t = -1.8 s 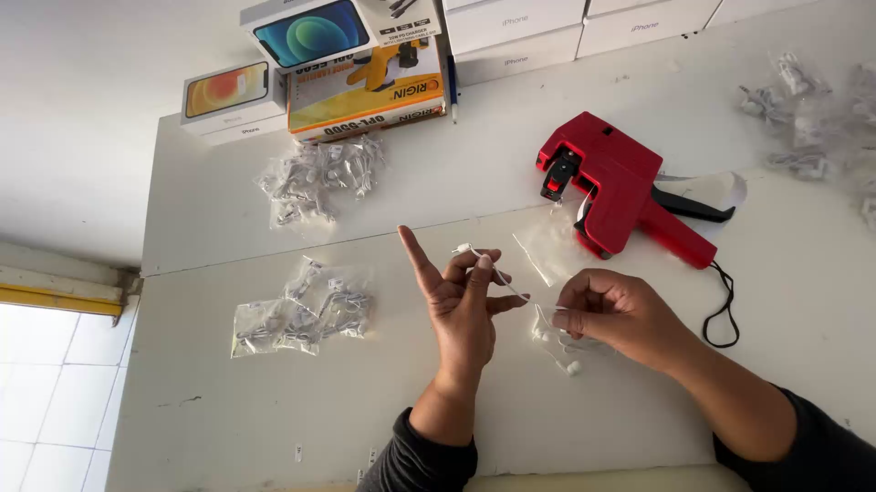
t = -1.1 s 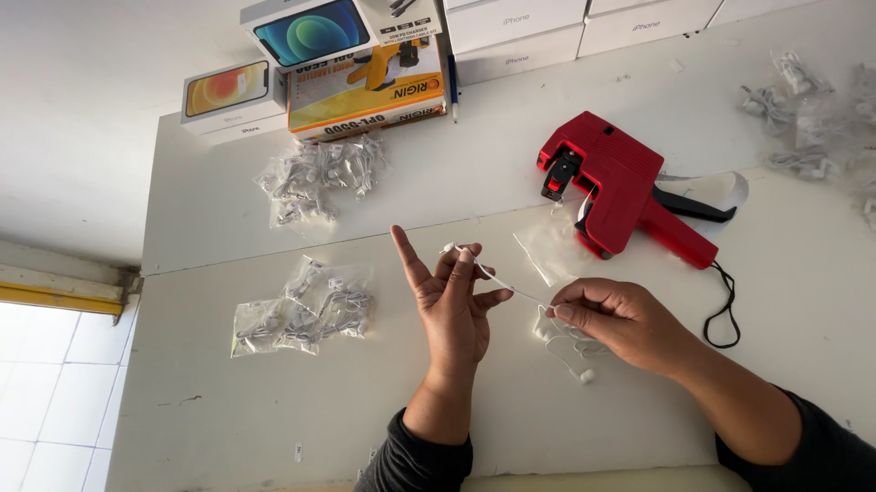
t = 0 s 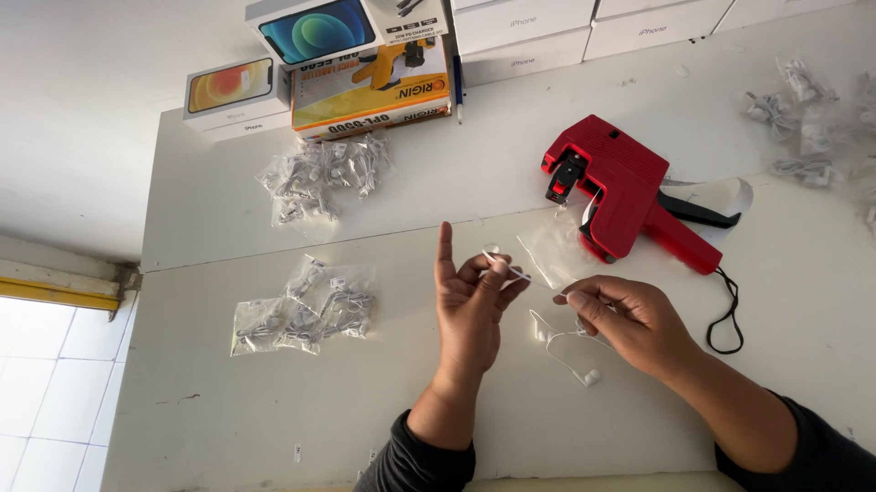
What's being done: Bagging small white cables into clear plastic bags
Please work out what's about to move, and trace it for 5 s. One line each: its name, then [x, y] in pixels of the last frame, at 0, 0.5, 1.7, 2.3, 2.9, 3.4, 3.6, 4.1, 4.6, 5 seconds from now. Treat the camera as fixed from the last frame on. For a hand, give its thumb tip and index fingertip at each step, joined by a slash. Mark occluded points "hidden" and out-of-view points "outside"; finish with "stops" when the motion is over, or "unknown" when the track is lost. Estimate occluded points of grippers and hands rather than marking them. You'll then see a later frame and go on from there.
white wired earphones: [547, 317] [546, 310] [546, 304] [558, 297] [545, 303] [562, 307] [568, 300] [547, 304] stops
left hand: [499, 265]/[446, 232] [492, 265]/[455, 233] [505, 271]/[461, 236] [560, 302]/[492, 234] [513, 274]/[463, 230] [549, 298]/[493, 232] [567, 310]/[500, 233] [524, 283]/[475, 227] [511, 276]/[474, 233] [508, 270]/[472, 229]
right hand: [575, 296]/[560, 303] [559, 316]/[559, 308] [559, 329]/[578, 323] [562, 327]/[579, 317] [554, 329]/[568, 318] [565, 322]/[582, 317] [561, 318]/[578, 312] [579, 300]/[568, 318] [567, 320]/[573, 314] [560, 318]/[568, 309]

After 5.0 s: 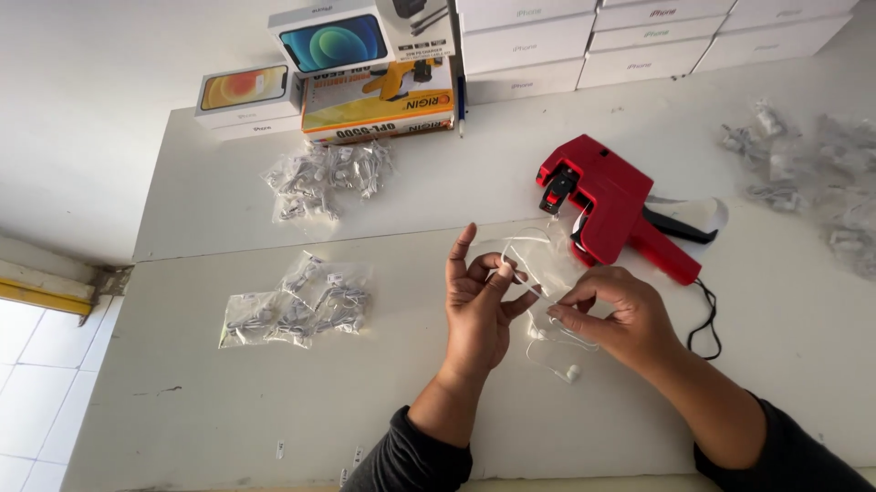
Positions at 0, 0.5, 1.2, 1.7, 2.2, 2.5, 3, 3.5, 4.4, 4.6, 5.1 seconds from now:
white wired earphones: [541, 298] [549, 284] [532, 282] [522, 287] [549, 280] [542, 282] [529, 285] [528, 285] [526, 278] [524, 283] [547, 283]
left hand: [506, 267]/[472, 228] [553, 294]/[504, 231] [490, 261]/[451, 223] [489, 262]/[444, 227] [547, 290]/[495, 228] [541, 291]/[494, 229] [508, 271]/[467, 228] [504, 268]/[465, 232] [523, 278]/[476, 232] [508, 271]/[464, 232] [562, 309]/[495, 231]
right hand: [554, 314]/[562, 306] [557, 303]/[568, 301] [555, 295]/[539, 304] [558, 315]/[559, 309] [568, 299]/[575, 309] [566, 307]/[569, 310] [561, 322]/[566, 323] [568, 313]/[570, 315] [558, 307]/[560, 307] [554, 311]/[557, 308] [565, 303]/[571, 303]

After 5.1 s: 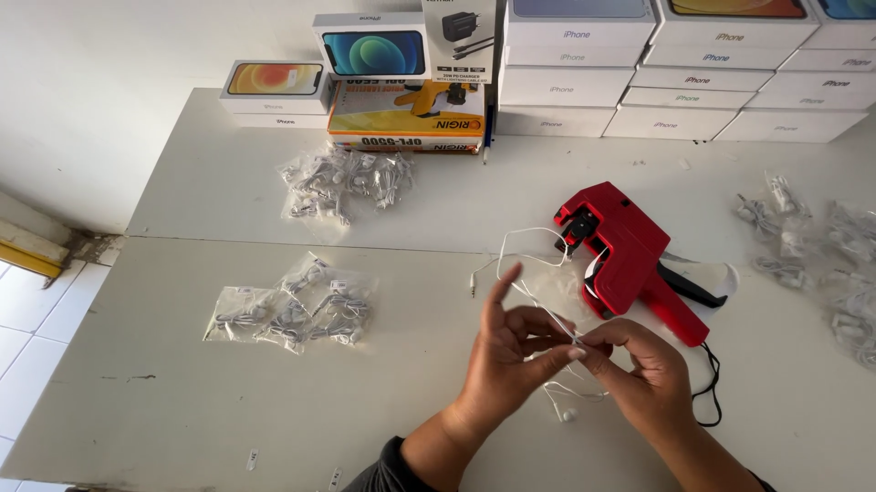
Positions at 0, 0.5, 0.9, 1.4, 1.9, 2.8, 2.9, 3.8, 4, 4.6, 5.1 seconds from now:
white wired earphones: [563, 327] [545, 318] [544, 318] [537, 319] [534, 320] [543, 318] [542, 316] [544, 319] [565, 312] [544, 315] [537, 311]
left hand: [577, 357]/[517, 266] [546, 327]/[498, 262] [546, 327]/[501, 263] [524, 309]/[487, 257] [516, 307]/[481, 254] [547, 326]/[481, 260] [535, 318]/[478, 257] [538, 319]/[490, 258] [568, 342]/[500, 264] [551, 326]/[491, 256] [543, 320]/[485, 256]
right hand: [577, 350]/[582, 350] [577, 352]/[569, 349] [573, 358]/[575, 345] [574, 359]/[574, 354] [566, 360]/[557, 356] [590, 341]/[583, 361] [584, 342]/[566, 355] [568, 359]/[581, 355] [573, 352]/[591, 350] [598, 338]/[565, 351] [573, 362]/[575, 374]

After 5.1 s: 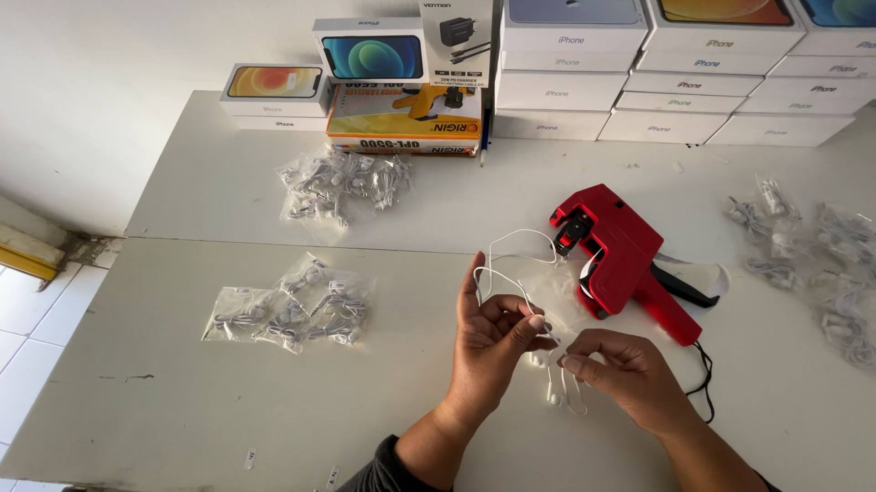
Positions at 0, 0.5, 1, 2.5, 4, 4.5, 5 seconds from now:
left hand: [539, 319]/[482, 256] [535, 316]/[478, 256] [527, 310]/[496, 272] [524, 312]/[477, 261] [524, 312]/[476, 262] [530, 314]/[501, 271] [549, 328]/[495, 266]
right hand: [568, 361]/[570, 372] [565, 361]/[570, 370] [566, 362]/[569, 370] [565, 357]/[569, 353] [565, 356]/[562, 350] [570, 351]/[577, 350] [580, 345]/[564, 337]

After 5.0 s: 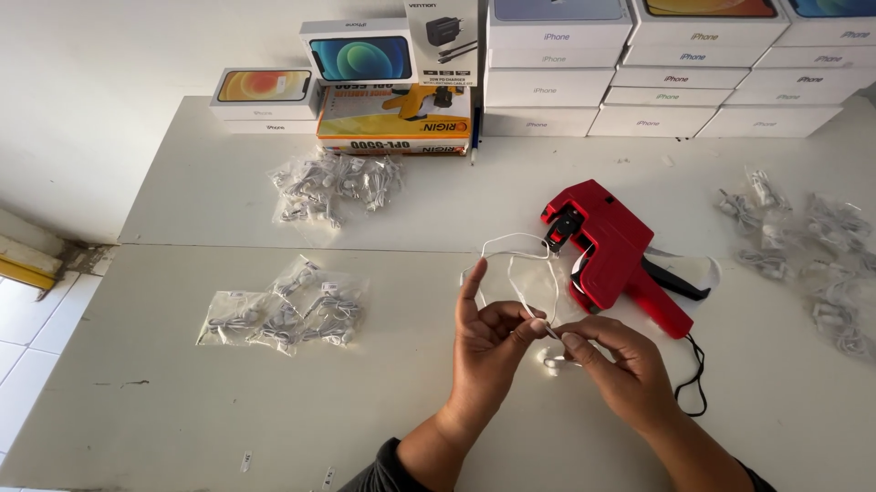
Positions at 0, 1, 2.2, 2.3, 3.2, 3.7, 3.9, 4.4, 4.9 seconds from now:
left hand: [539, 325]/[485, 264] [552, 330]/[496, 267] [552, 336]/[496, 267] [566, 346]/[505, 272] [531, 322]/[482, 265] [560, 341]/[506, 269] [557, 336]/[500, 265] [521, 312]/[473, 262] [537, 326]/[481, 263]
right hand: [571, 340]/[555, 333] [566, 340]/[566, 335] [564, 352]/[580, 353] [566, 351]/[578, 354] [559, 357]/[568, 348] [564, 352]/[579, 359] [564, 357]/[574, 356] [565, 354]/[565, 352] [564, 355]/[561, 354]

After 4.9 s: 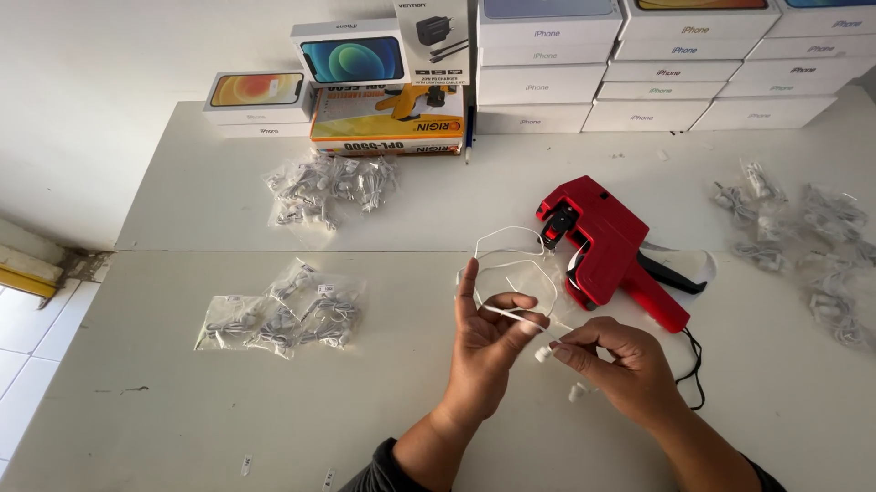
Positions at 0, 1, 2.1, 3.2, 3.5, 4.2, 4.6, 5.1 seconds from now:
white wired earphones: [519, 307] [516, 302] [512, 305] [489, 292] stops
left hand: [532, 324]/[475, 262] [524, 314]/[478, 264] [552, 333]/[471, 262] [570, 346]/[517, 273] [555, 335]/[502, 268] [556, 347]/[504, 270] [555, 338]/[510, 273] [554, 335]/[513, 275]
right hand: [560, 352]/[557, 351] [562, 350]/[555, 351] [556, 344]/[551, 348] [583, 335]/[584, 322] [575, 339]/[580, 320] [578, 340]/[581, 328] [578, 336]/[586, 329] [584, 339]/[590, 325]

